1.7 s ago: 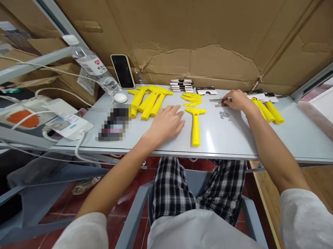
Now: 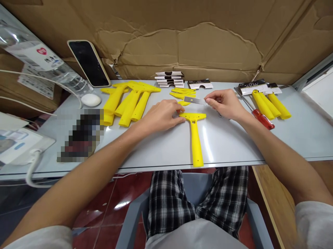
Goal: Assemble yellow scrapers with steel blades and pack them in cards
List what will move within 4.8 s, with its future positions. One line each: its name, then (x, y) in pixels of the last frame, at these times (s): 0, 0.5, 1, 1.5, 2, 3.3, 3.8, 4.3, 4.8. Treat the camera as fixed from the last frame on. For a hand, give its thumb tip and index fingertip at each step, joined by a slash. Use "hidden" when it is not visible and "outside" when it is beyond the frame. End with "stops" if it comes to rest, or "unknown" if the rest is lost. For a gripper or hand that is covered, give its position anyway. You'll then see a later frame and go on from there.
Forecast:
steel scraper blade: (195, 101) (194, 103) (192, 105) (192, 111) stops
left hand: (184, 117)/(184, 112) (184, 102)/(184, 99) (182, 108)/(185, 104) (181, 113)/(185, 110) (182, 116)/(187, 112) (180, 115)/(183, 115) (180, 114)/(182, 116) (180, 113)/(183, 115) (180, 111)/(183, 113)
right hand: (203, 100)/(204, 102) (201, 103)/(201, 105) (199, 109)/(199, 105) (202, 115)/(203, 113) (202, 119)/(201, 116) (204, 115)/(200, 115) stops

